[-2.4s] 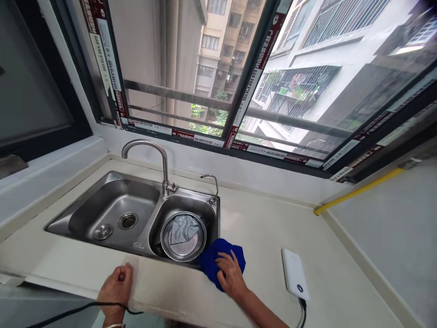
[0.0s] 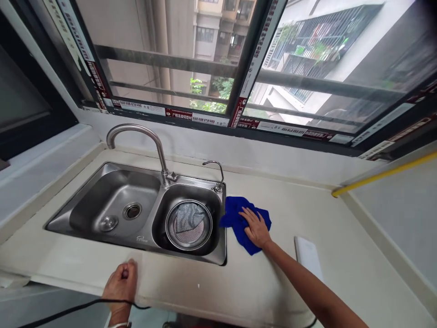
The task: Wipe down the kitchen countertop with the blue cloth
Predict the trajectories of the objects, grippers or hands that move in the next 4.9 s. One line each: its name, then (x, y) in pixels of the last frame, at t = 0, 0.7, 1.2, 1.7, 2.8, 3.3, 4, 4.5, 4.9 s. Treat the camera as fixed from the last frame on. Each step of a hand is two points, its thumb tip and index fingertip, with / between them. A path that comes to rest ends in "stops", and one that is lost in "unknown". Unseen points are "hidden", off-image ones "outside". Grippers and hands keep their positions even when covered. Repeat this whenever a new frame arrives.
blue cloth: (247, 222) (248, 193) (247, 209) (243, 237) (262, 210) (278, 200) (258, 239) (261, 267) (255, 235)
right hand: (248, 228)/(239, 214) (244, 195)/(244, 186) (242, 211)/(243, 201) (239, 241)/(239, 224) (262, 212)/(258, 204) (276, 200)/(277, 194) (255, 240)/(257, 227) (261, 270)/(259, 247) (248, 230)/(255, 219)

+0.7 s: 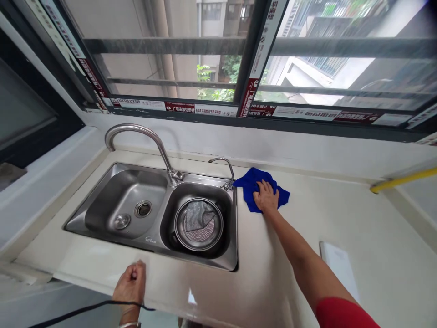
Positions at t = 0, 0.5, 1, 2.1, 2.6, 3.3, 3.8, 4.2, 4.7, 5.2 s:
blue cloth: (262, 190) (261, 209) (256, 240) (279, 210) (298, 197) (274, 241) (277, 274) (270, 237) (269, 213) (266, 239)
right hand: (257, 192)/(258, 182) (255, 211)/(256, 199) (252, 244)/(251, 226) (278, 212)/(274, 202) (296, 198)/(297, 190) (270, 244)/(273, 228) (277, 276)/(274, 252) (262, 231)/(270, 219) (261, 210)/(266, 198) (261, 239)/(256, 221)

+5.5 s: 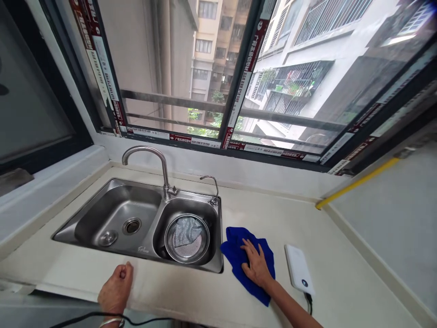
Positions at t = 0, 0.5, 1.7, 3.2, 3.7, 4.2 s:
blue cloth: (250, 261) (249, 258) (253, 244) (186, 282) (173, 278) (209, 285)
right hand: (247, 264)/(240, 249) (240, 255)/(238, 239) (245, 239)/(247, 229) (171, 281)/(173, 260) (162, 288)/(157, 269) (210, 298)/(195, 285)

